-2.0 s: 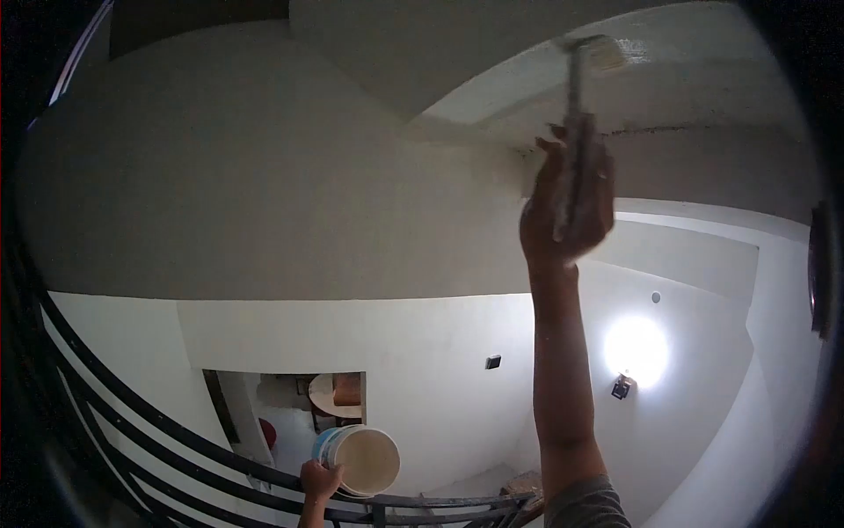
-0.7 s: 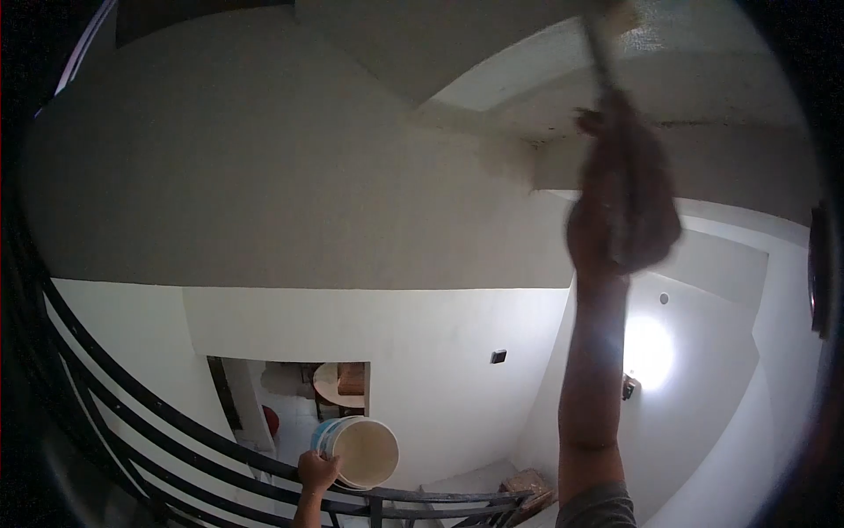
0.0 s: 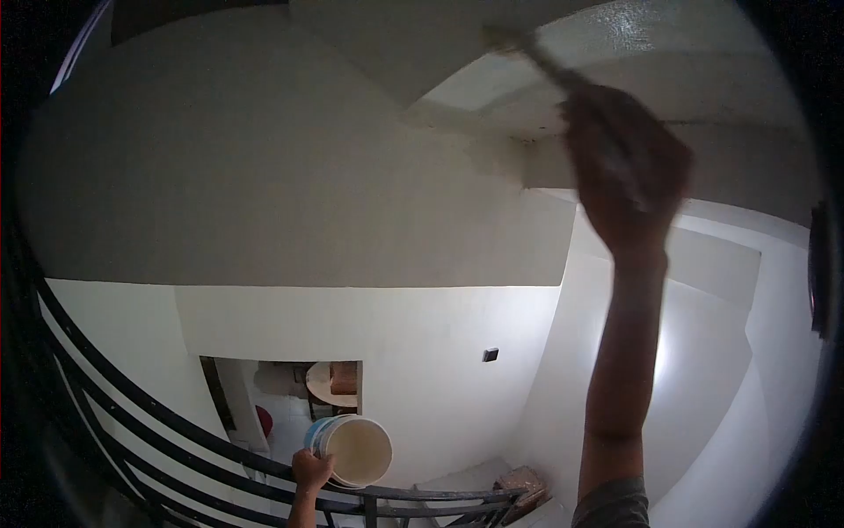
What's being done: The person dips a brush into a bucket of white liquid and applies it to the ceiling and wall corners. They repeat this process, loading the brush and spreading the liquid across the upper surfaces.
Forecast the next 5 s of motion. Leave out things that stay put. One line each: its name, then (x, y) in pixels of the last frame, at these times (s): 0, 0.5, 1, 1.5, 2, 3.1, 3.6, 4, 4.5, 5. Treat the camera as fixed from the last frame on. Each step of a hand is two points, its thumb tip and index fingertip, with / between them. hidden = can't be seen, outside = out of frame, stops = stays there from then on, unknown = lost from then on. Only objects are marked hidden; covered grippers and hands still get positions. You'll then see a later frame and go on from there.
paintbrush: (567, 87) (479, 378) (374, 464) (341, 458) (358, 448) (393, 459) (426, 407) (542, 304) (508, 150) (526, 134)
right hand: (570, 118)/(572, 96) (516, 410)/(498, 409) (367, 461)/(370, 460) (341, 464)/(343, 461) (352, 449)/(356, 449) (396, 473)/(396, 460) (464, 414)/(439, 409) (575, 344)/(555, 316) (516, 164)/(510, 153) (533, 144)/(529, 129)

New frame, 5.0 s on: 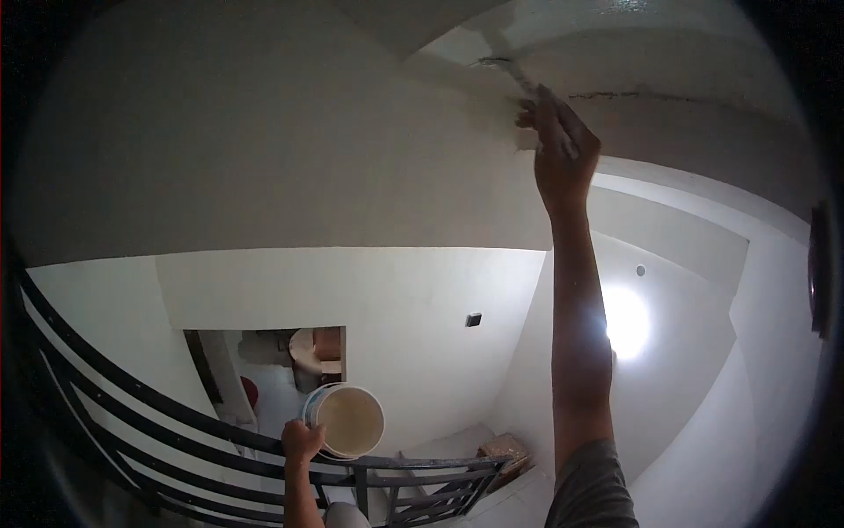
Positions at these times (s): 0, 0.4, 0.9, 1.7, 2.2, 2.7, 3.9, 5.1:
paintbrush: (534, 95) (704, 128) (535, 92) (696, 78) (693, 80) (543, 80) (533, 124) (505, 105)
right hand: (541, 105)/(537, 90) (709, 167)/(703, 131) (530, 120)/(527, 107) (712, 140)/(704, 97) (687, 115)/(690, 87) (570, 125)/(552, 98) (528, 149)/(530, 132) (514, 115)/(508, 104)

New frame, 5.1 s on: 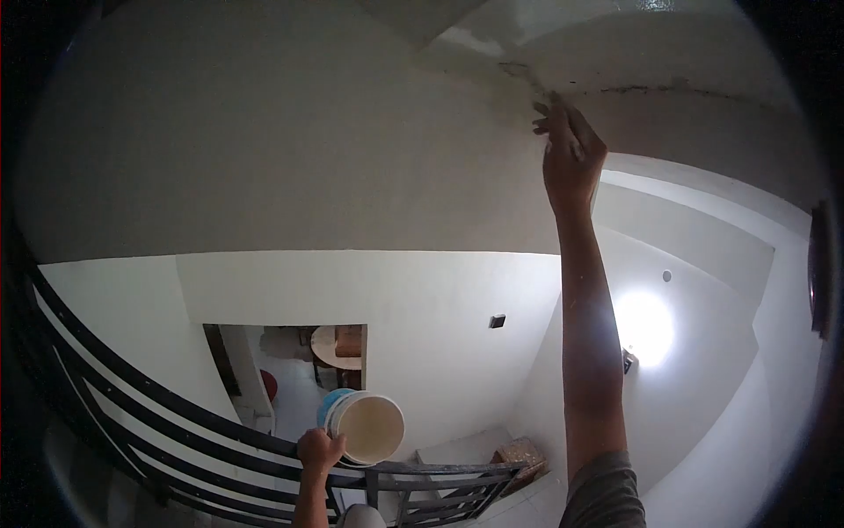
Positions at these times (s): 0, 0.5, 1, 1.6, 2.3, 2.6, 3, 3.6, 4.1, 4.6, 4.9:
paintbrush: (545, 99) (556, 92) (529, 108) (648, 99) (519, 107) (539, 102) (688, 95) (537, 92) (434, 427) (384, 439) (379, 424)
right hand: (555, 111)/(547, 99) (546, 124)/(563, 99) (526, 130)/(529, 109) (651, 140)/(660, 111) (519, 119)/(521, 101) (543, 115)/(538, 100) (677, 116)/(675, 95) (533, 107)/(542, 84) (464, 428)/(448, 422) (384, 441)/(385, 432) (372, 425)/(377, 426)

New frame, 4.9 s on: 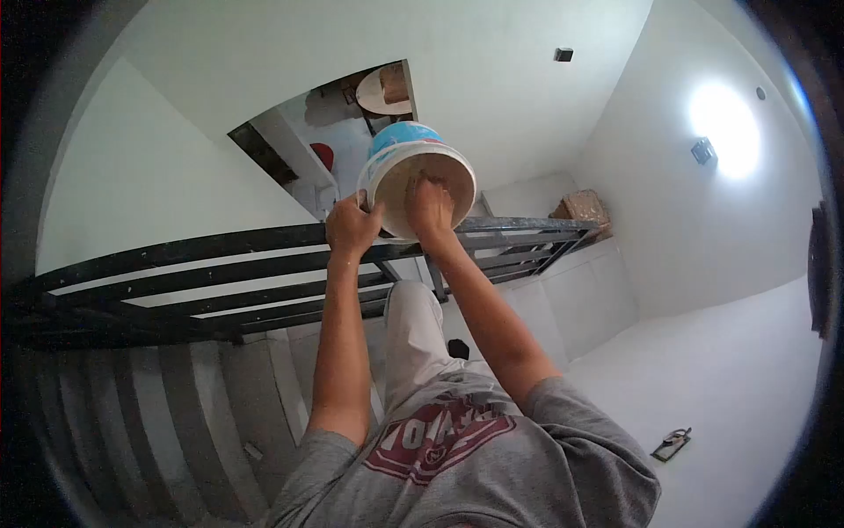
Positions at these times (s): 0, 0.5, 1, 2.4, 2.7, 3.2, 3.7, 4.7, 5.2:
white and blue paint bucket: (419, 182) (419, 183) (418, 182) (418, 192) (414, 197) stops
paintbrush: (422, 181) (417, 193) (452, 222) (470, 233) (460, 245) (711, 19) hidden hidden hidden
left hand: (381, 203)/(370, 204) (383, 205)/(370, 203) (384, 201)/(372, 207) (381, 203)/(368, 215) (381, 207)/(369, 219) (377, 212)/(362, 218) (378, 215)/(364, 220) (383, 215)/(372, 220) (385, 215)/(370, 218)
right hand: (413, 184)/(419, 184) (415, 199)/(417, 192) (471, 232)/(455, 227) (503, 244)/(490, 241) (487, 256)/(482, 243) (772, 158)/(755, 93) unknown

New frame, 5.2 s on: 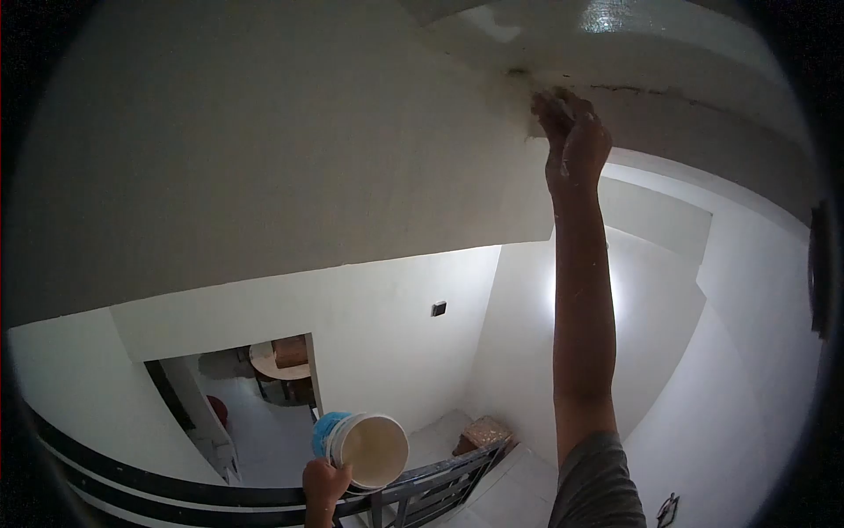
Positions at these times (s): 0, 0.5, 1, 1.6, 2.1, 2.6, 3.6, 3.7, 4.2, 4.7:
white and blue paint bucket: (364, 450) (367, 439) (357, 431) (371, 445) stops
paintbrush: (541, 94) (550, 104) (560, 84) (576, 97) (591, 96) (570, 98) (571, 118) (550, 106) (544, 102) (591, 106)
right hand: (576, 100)/(562, 90) (592, 126)/(572, 110) (606, 105)/(587, 89) (605, 110)/(589, 103) (635, 105)/(607, 100) (605, 87)/(578, 91) (592, 105)/(570, 106) (564, 95)/(546, 106) (546, 96)/(547, 107) (613, 102)/(589, 100)

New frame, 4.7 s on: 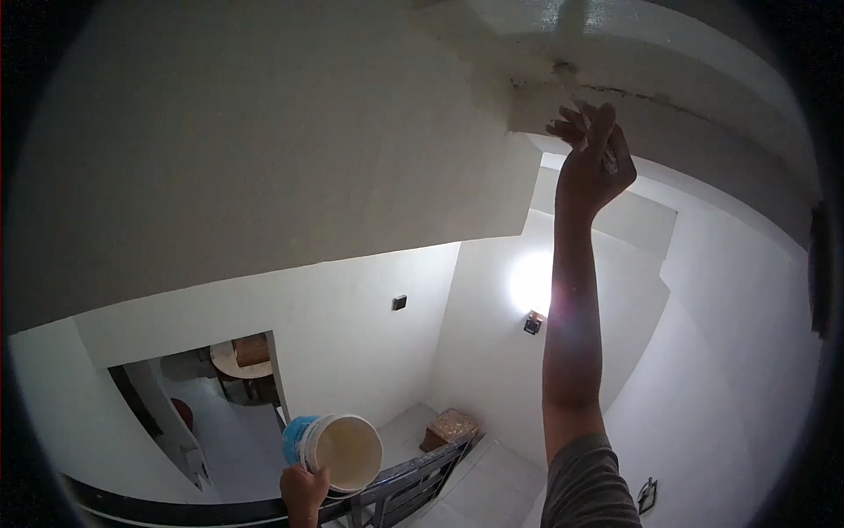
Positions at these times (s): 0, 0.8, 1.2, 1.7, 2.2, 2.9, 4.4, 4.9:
paintbrush: (582, 111) (591, 112) (589, 117) (570, 79) (577, 87) (676, 108) (628, 86) (635, 101)
right hand: (608, 109)/(580, 104) (605, 104)/(585, 105) (605, 117)/(586, 116) (599, 95)/(574, 87) (614, 95)/(585, 87) (711, 164)/(686, 131) (662, 117)/(647, 94) (684, 130)/(651, 107)

